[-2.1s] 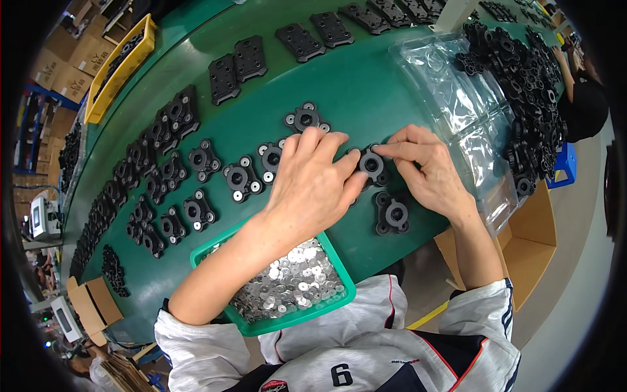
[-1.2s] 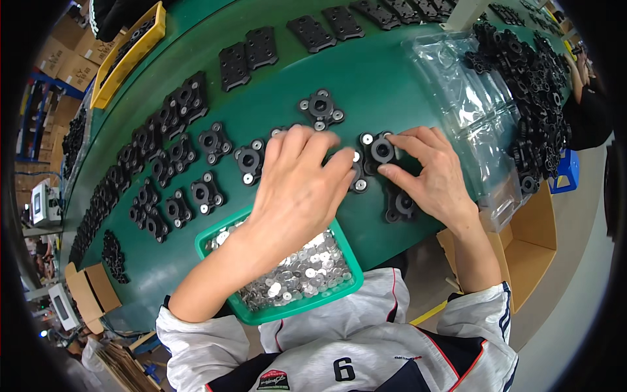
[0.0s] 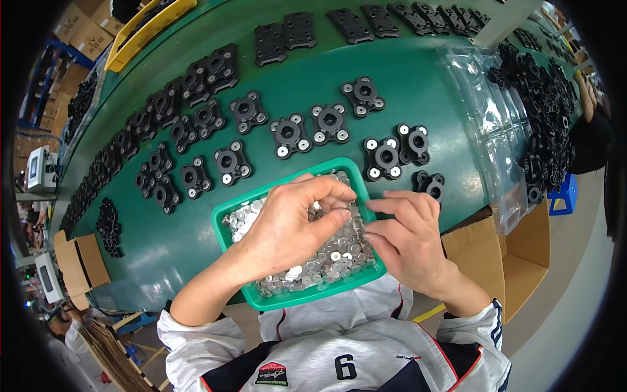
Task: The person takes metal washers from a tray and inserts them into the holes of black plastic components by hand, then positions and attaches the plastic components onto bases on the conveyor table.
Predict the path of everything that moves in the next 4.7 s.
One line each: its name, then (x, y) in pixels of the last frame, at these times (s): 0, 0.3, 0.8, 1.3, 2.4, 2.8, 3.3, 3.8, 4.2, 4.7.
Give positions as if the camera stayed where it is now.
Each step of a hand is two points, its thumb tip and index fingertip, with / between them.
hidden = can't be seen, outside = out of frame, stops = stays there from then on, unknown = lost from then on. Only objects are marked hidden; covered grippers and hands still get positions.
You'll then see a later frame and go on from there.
black plastic four-hole component: (248, 112) (248, 112) (248, 112) (248, 112) (251, 112) (273, 35) (270, 39) stops
black plastic four-hole component: (289, 135) (289, 135) (289, 135) (289, 135) (289, 135) (289, 135) (289, 135) (292, 131) (300, 44) (295, 26)
black plastic four-hole component: (413, 144) (413, 144) (410, 142) (411, 141) (428, 140) stops
left hand: (338, 220)/(344, 207) (383, 190)/(392, 179) (394, 164)/(398, 159) (396, 194)/(398, 159) (242, 283)/(234, 271) (246, 285)/(243, 276) (252, 286)/(247, 274) (252, 281)/(248, 271) stops
right hand: (375, 231)/(374, 225) (435, 177)/(436, 175) (423, 163)/(424, 159) (406, 191)/(422, 157) (268, 122)/(249, 101) (280, 48)/(272, 29) (276, 46)/(272, 27) (318, 144)/(290, 117) (322, 59)/(303, 35) (308, 31)/(297, 15)

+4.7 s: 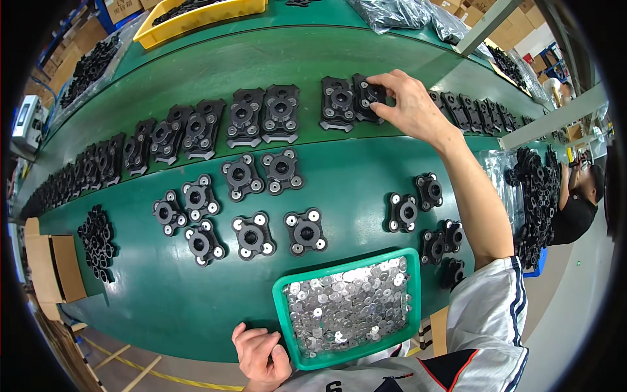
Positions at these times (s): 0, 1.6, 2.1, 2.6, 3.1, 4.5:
black plastic four-hole component: (403, 213) (403, 213) (416, 212) (453, 115) (439, 112) (440, 114)
black plastic four-hole component: (428, 191) (422, 109) stops
black plastic four-hole component: (453, 235) (453, 235) (453, 235) (453, 235) (453, 235) (460, 116)
left hand: (276, 346)/(278, 338) (281, 340)/(283, 332) (285, 338)/(287, 330) (282, 337)/(284, 326) (281, 337)/(284, 327) (274, 330)/(277, 322)
right hand: (379, 105)/(371, 82) (425, 118)/(421, 95) (411, 221)/(414, 195) (450, 123)/(452, 109) (437, 117)/(440, 104) (460, 119)/(459, 103)

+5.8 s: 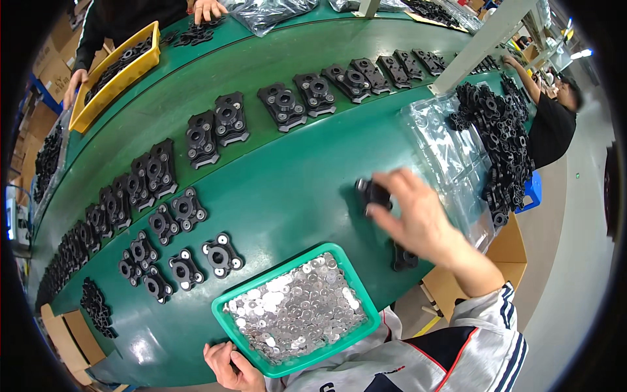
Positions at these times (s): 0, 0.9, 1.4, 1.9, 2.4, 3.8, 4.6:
black plastic four-hole component: (373, 195) (355, 192) (355, 194) (353, 198) (351, 200) (358, 192) (356, 210)
right hand: (379, 207)/(376, 174) (381, 205)/(373, 184) (386, 220)/(373, 204) (391, 206)/(372, 186) (384, 205)/(368, 178) (363, 214)/(370, 181) (395, 216)/(393, 205)

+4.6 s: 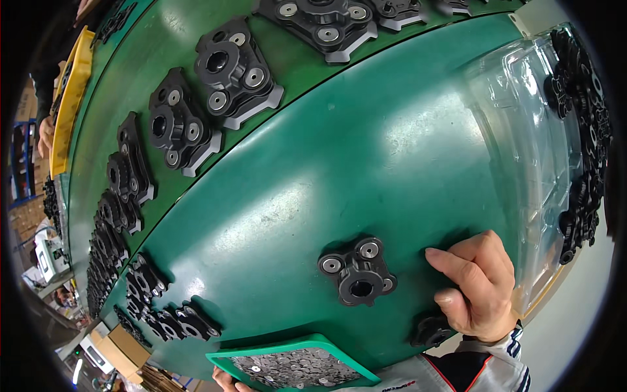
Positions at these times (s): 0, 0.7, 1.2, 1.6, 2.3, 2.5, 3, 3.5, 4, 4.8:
black plastic four-hole component: (358, 274) (358, 274) (365, 253) (388, 224) outside outside outside outside outside outside
left hand: (238, 381)/(230, 366) (238, 377)/(235, 362) (246, 366)/(240, 355) (254, 359)/(247, 348) (256, 355)/(250, 345) (256, 357)/(250, 346) (255, 355)/(250, 346) (257, 356)/(251, 346) (259, 356)/(253, 348) (259, 358)/(255, 350)
right hand: (420, 292)/(427, 258) (419, 282)/(427, 253) (378, 283)/(386, 243) (389, 242)/(393, 199) outside outside outside outside (358, 26)/outside (329, 30)/outside

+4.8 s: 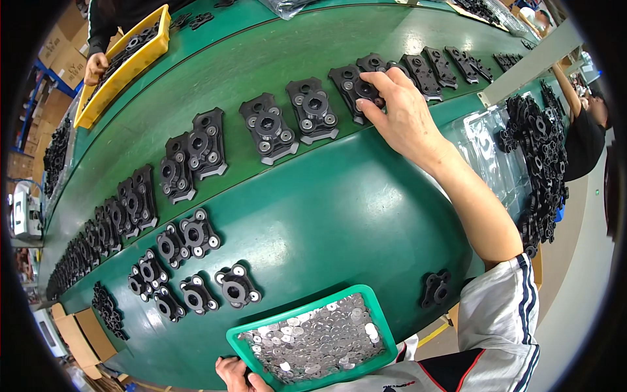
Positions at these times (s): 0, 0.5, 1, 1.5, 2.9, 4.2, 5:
black plastic four-hole component: (435, 288) (435, 288) (443, 296) (300, 255) (306, 265) hidden (304, 246)
black plastic four-hole component: hidden hidden hidden hidden hidden (356, 224) (339, 208)
black plastic four-hole component: hidden hidden hidden hidden hidden (409, 201) (377, 234)
left hand: (252, 369)/(248, 359) (247, 364)/(239, 351) (255, 345)/(235, 327) (300, 328)/(276, 312) (301, 278)/(299, 259) (336, 240)/(345, 208) (348, 189)/(325, 187)
right hand: (367, 101)/(364, 75) (415, 144)/(419, 111) (426, 281)/(437, 257) (304, 246)/(298, 220) (502, 106)/(513, 98) (396, 216)/(397, 179) (365, 232)/(389, 224)

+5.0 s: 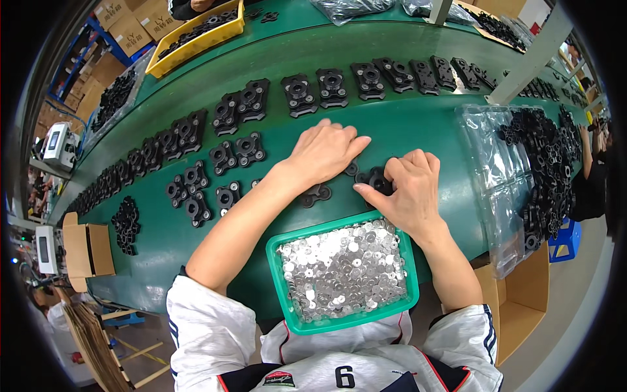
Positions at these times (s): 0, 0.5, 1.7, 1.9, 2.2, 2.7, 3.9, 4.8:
black plastic four-hole component: (315, 193) (316, 183) (320, 183) (320, 183) (320, 183) (320, 183) (324, 182) (327, 178)
black plastic four-hole component: (374, 182) (379, 185) (389, 176) stops
left hand: (357, 150)/(341, 150) (323, 184)/(316, 162) (315, 265)/(323, 249) (317, 261)/(323, 251) (314, 262)/(322, 251) (289, 213)/(296, 198) (318, 208)/(308, 174) (331, 255)/(337, 245)
right hand: (367, 185)/(386, 179) (369, 190)/(382, 175) (345, 263)/(339, 252) (339, 262)/(333, 252) (348, 263)/(340, 257) (365, 202)/(353, 191) (345, 185)/(336, 169) (363, 251)/(358, 249)

